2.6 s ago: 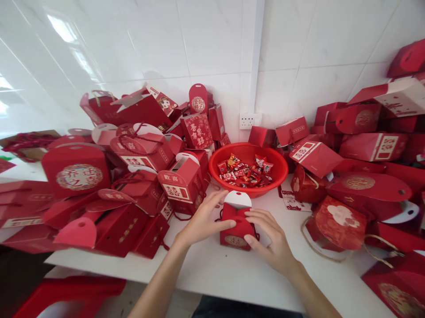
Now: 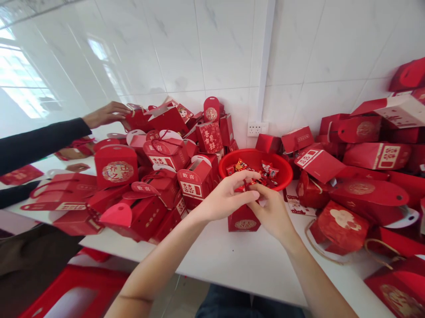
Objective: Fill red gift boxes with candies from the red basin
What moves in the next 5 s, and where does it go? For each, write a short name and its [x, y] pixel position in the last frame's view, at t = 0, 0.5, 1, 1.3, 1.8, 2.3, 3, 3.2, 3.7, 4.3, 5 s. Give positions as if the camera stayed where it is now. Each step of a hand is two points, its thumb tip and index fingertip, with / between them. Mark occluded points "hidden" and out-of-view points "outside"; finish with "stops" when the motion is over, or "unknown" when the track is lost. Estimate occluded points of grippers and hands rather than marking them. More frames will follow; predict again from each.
small red gift box with gold emblem and cord handles: [243, 215] [245, 212] [226, 212] [225, 216] [178, 129] [208, 129] [208, 137] [206, 135] [203, 140] [203, 142] [201, 144]
left hand: [259, 194]/[262, 180] [245, 201]/[248, 197] [238, 198]/[239, 198] [234, 184]/[236, 196] [161, 64]/[162, 74] [204, 97]/[203, 103] [204, 113]/[203, 116] [196, 111]/[199, 113] [195, 115]/[200, 121] [205, 128]/[197, 123] [202, 128]/[196, 125]
right hand: [246, 195]/[242, 195] [247, 189]/[247, 190] [219, 208]/[221, 181] [238, 206]/[234, 183] [269, 210]/[266, 212] [275, 219]/[273, 224] [274, 223]/[272, 229] [274, 223]/[273, 229] [275, 223]/[273, 229] [275, 224]/[273, 230] [272, 226]/[272, 232]

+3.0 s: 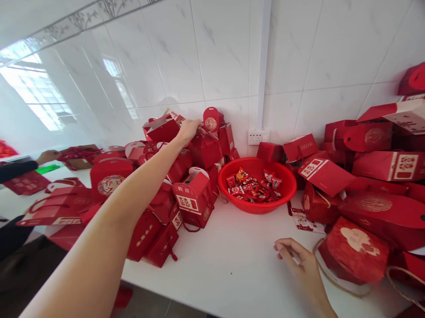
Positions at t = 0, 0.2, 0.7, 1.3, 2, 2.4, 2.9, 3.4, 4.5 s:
small red gift box with gold emblem and cord handles: [205, 148] [203, 147] [200, 151] [200, 154] [198, 156] [197, 157] [199, 161] [199, 162] [201, 165]
left hand: [201, 125]/[199, 128] [193, 123]/[195, 125] [192, 127]/[197, 132] [203, 139]/[194, 134] [199, 139]/[192, 136] [200, 139]/[196, 139] [209, 146]/[194, 139] [207, 153]/[200, 144] [214, 154]/[202, 136]

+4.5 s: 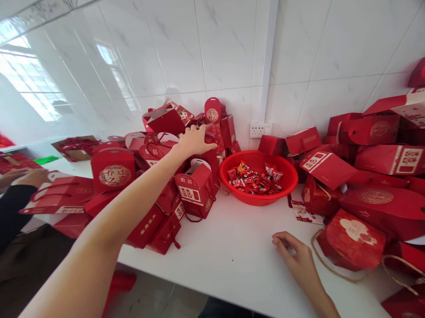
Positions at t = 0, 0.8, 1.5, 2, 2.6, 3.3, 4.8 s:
small red gift box with white interior: [272, 146] [272, 146] [274, 142] [267, 142] [263, 224] [261, 231] [259, 230]
left hand: [216, 145]/[204, 127] [253, 147]/[248, 126] [276, 145]/[262, 130] [253, 141]/[244, 136] [246, 205]/[259, 217] [265, 215]/[270, 211] [238, 223]/[257, 209]
right hand: [274, 238]/[272, 243] [275, 236]/[272, 242] [273, 233]/[270, 241] [275, 233]/[272, 239] [293, 214]/[288, 195] [262, 201]/[261, 208] [260, 231]/[259, 204]

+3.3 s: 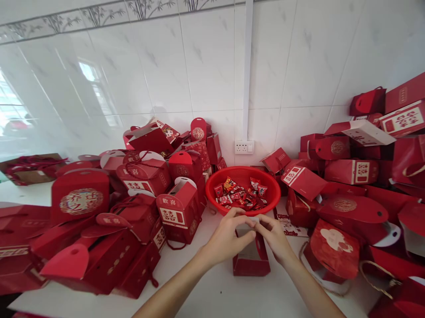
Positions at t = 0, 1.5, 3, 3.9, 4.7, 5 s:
small red gift box with white interior: [250, 252] [248, 252] [237, 248] stops
left hand: [253, 233]/[258, 228] [226, 246]/[245, 228] [234, 216]/[237, 212] unknown
right hand: [249, 219]/[249, 226] [249, 252]/[246, 221] [265, 218]/[260, 217] [270, 216]/[265, 218] [269, 212]/[265, 212] [253, 188]/[254, 187]

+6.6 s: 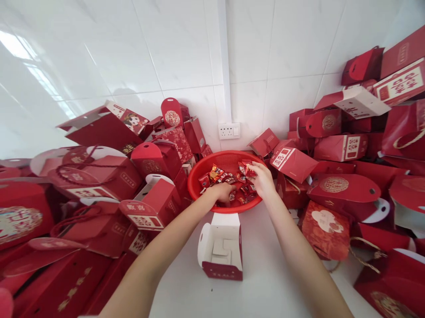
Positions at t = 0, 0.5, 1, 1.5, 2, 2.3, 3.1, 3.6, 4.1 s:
left hand: [227, 207]/[237, 192] [229, 194]/[234, 180] [229, 182]/[232, 173] [227, 174]/[234, 168] [232, 176]/[237, 169] [234, 177]/[238, 168] [232, 174]/[234, 166] [232, 173]/[234, 171] [227, 197]/[224, 187]

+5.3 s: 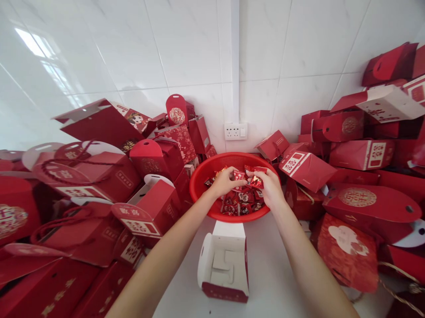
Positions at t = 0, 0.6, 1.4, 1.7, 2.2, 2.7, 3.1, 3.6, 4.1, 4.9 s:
handful of red wrapped candies: [255, 178] [254, 178] [253, 175] [254, 172] [256, 170] [256, 168] [262, 165] [263, 166] [262, 167] [259, 172]
left hand: [249, 183]/[239, 179] [245, 171]/[239, 178] [240, 164]/[235, 179] [242, 168]/[242, 170] [245, 173]/[247, 169] [245, 178]/[247, 172] [248, 178]/[245, 179] [250, 179]/[247, 181] [248, 178]/[244, 189] [243, 178]/[240, 164]
right hand: [253, 171]/[255, 171] [251, 173]/[254, 172] [243, 176]/[248, 171] [247, 171]/[250, 168] [251, 161]/[250, 162] [243, 173]/[246, 165] [247, 169]/[252, 163] [246, 170]/[252, 166] [244, 172]/[251, 168] [242, 175]/[243, 169]

